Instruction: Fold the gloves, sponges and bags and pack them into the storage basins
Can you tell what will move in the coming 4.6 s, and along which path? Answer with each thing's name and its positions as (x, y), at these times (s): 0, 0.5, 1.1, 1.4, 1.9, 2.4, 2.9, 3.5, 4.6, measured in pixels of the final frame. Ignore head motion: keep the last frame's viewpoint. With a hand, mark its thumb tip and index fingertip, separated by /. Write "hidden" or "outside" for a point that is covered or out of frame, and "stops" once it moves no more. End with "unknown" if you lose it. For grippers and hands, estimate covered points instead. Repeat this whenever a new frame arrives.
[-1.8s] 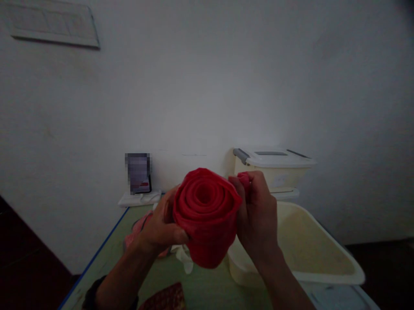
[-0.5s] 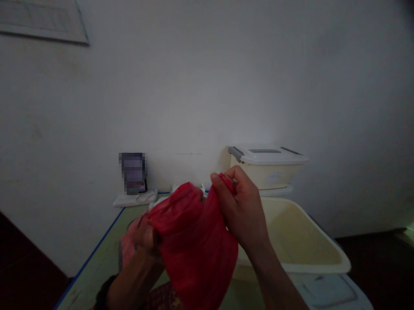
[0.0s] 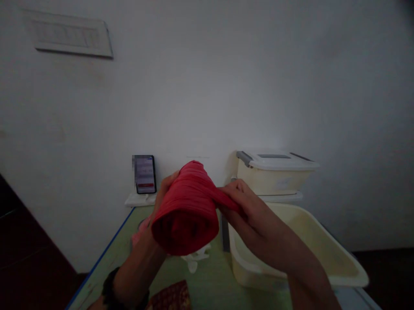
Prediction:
roll of red plastic bags: (188, 209) (203, 198) (204, 185) (197, 180) (209, 182) (186, 218) (205, 201) (185, 195) (190, 197)
left hand: (182, 169)/(189, 181) (178, 172)/(192, 167) (205, 209)/(196, 170) (205, 197)/(194, 178) (209, 206)/(206, 172) (184, 255)/(209, 226) (220, 213)/(216, 191) (184, 207)/(204, 203) (192, 207)/(204, 200)
right hand: (221, 206)/(211, 207) (188, 227)/(186, 198) unknown

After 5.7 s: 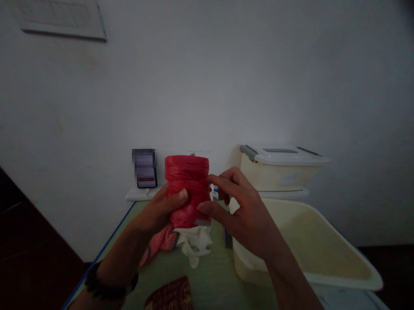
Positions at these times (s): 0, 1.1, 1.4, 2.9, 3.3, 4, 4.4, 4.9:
roll of red plastic bags: (188, 190) (210, 209) (201, 194) (200, 203) (191, 194) (189, 202) (192, 194) (201, 208)
left hand: (189, 192)/(206, 184) (209, 207)/(209, 168) (201, 188)/(206, 172) (200, 191)/(208, 183) (204, 187)/(205, 173) (211, 208)/(197, 175) (200, 192)/(194, 172) (205, 178)/(213, 180)
right hand: (200, 204)/(200, 188) (214, 195)/(218, 214) (209, 204)/(211, 192) (204, 237)/(218, 224) (212, 221)/(214, 197) (212, 234)/(207, 230) (212, 225)/(212, 209) (211, 209)/(216, 213)

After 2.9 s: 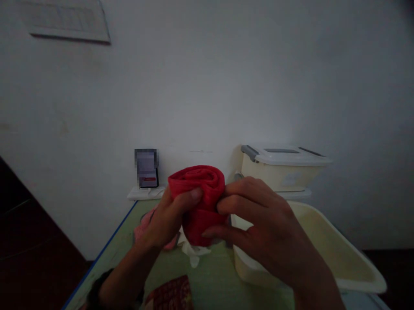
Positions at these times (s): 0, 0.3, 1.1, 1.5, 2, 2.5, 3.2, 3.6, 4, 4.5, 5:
roll of red plastic bags: (199, 202) (190, 194) (188, 202) (191, 194) (201, 207) (211, 194) (241, 188) (246, 189) (298, 165) (259, 183) (246, 194)
red patterned paper sleeve: (170, 294) (170, 294) (170, 294) (170, 294) (170, 294) (170, 294) (170, 294) outside (204, 201) (205, 206) (197, 192)
left hand: (199, 191)/(208, 184) (203, 187)/(205, 173) (210, 208)/(196, 175) (200, 192)/(193, 172) (204, 178)/(213, 181) (200, 174)/(203, 163) outside/(207, 290) outside/(191, 301) (205, 196)/(218, 192) (207, 237)/(211, 183) (207, 218)/(211, 170)
right hand: (203, 236)/(217, 223) (211, 220)/(213, 197) (210, 233)/(206, 229) (211, 224)/(211, 208) (210, 209)/(215, 212) (201, 212)/(205, 175) (225, 197)/(238, 176) (232, 199)/(241, 177) (288, 169)/(275, 151) (247, 202)/(261, 160) (245, 217)/(245, 176)

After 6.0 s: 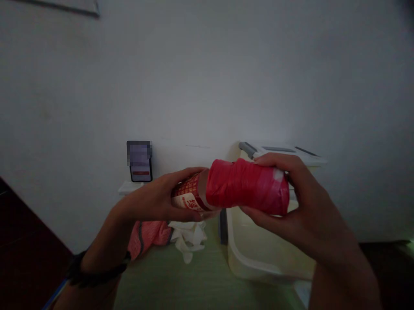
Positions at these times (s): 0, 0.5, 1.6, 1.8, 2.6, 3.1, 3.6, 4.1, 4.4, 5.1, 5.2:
roll of red plastic bags: (246, 186) (239, 190) (244, 178) (236, 173) (201, 180) (204, 181) (201, 180) (193, 170) (197, 169) (214, 174) (213, 175)
red patterned paper sleeve: (191, 192) (188, 195) (205, 177) (200, 163) (179, 166) (185, 169) (188, 168) (206, 173) (219, 170) (205, 175) (205, 176)
left hand: (200, 219)/(210, 173) (199, 215)/(207, 168) (195, 219)/(200, 156) (202, 189)/(182, 135) (171, 149)/(180, 150) (182, 154)/(193, 157) (185, 156)/(194, 158) (217, 185)/(193, 158) (219, 187)/(204, 166) (207, 175)/(203, 152) (208, 175)/(203, 155)
right hand: (250, 203)/(257, 164) (245, 207)/(242, 172) (241, 187)/(252, 161) (238, 195)/(249, 163) (205, 202)/(213, 167) (196, 200)/(212, 166) (202, 193)/(212, 166) (212, 208)/(219, 164) (229, 187)/(225, 158) (229, 187)/(237, 150) (228, 188)/(238, 150)

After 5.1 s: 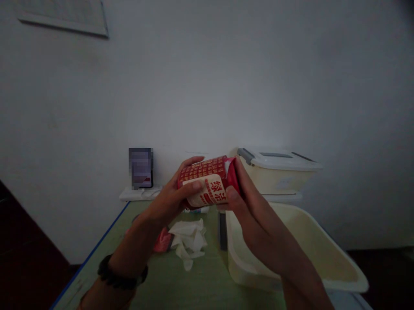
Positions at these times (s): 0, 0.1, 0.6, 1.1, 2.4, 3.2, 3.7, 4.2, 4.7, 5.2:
roll of red plastic bags: (213, 182) (212, 182) (208, 183) (216, 188) (215, 201) (241, 201) (277, 228) (247, 255) (232, 257) (228, 257)
red patterned paper sleeve: (204, 183) (204, 184) (213, 179) (227, 179) (216, 181) (241, 200) (274, 222) (246, 249) (232, 251) (228, 252)
open cream storage basin: (294, 248) (294, 248) (294, 248) (294, 248) (294, 248) (294, 248) (294, 248) (268, 251) (264, 255) (263, 256)
left hand: (206, 183)/(203, 160) (207, 182)/(203, 163) (190, 183)/(199, 158) (205, 195)/(208, 166) (216, 216)/(210, 162) (239, 236)/(231, 164) (234, 207)/(235, 196) (218, 213)/(221, 200) (215, 215)/(221, 201) (214, 213)/(221, 205)
right hand: (227, 194)/(235, 159) (226, 195)/(235, 158) (237, 175)/(229, 160) (249, 172)/(231, 167) (217, 220)/(225, 167) (237, 191)/(238, 167) (265, 208)/(258, 203) (237, 246)/(237, 230) (228, 241)/(226, 233) (293, 225)/(285, 213)

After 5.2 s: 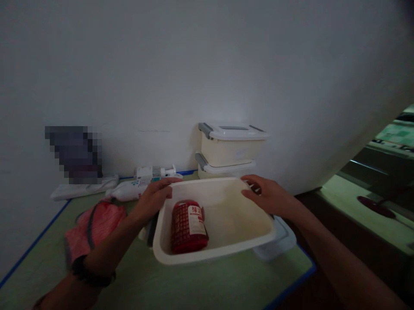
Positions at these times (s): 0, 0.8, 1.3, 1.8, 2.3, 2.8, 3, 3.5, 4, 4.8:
roll of red plastic bags: (188, 228) (205, 217) (197, 218) (201, 212) stops
red patterned paper sleeve: (188, 224) (205, 212) (197, 216) (201, 209) stops
open cream storage basin: (216, 220) (228, 208) (228, 210) (228, 211) (230, 205) stops
white rubber gloves: (144, 233) (144, 233) (144, 233) (144, 233) (144, 233) (126, 224) (128, 221) (140, 225) (131, 228) (128, 237)
left hand: (172, 193)/(181, 184) (186, 189)/(193, 180) (184, 188)/(191, 179) (184, 188)/(190, 178) (163, 193)/(168, 192) (134, 209)/(134, 198) (124, 218)/(127, 207) (124, 219)/(122, 217) (118, 225)/(124, 221) (123, 224)/(117, 221)
right hand: (243, 188)/(238, 180) (217, 227)/(201, 193) (206, 235)/(189, 197) (205, 237)/(193, 192) (193, 202)/(188, 195) (139, 252)/(129, 237) (138, 257)/(137, 243) (147, 243)/(147, 221) (141, 252)/(143, 225) (148, 240)/(142, 250)

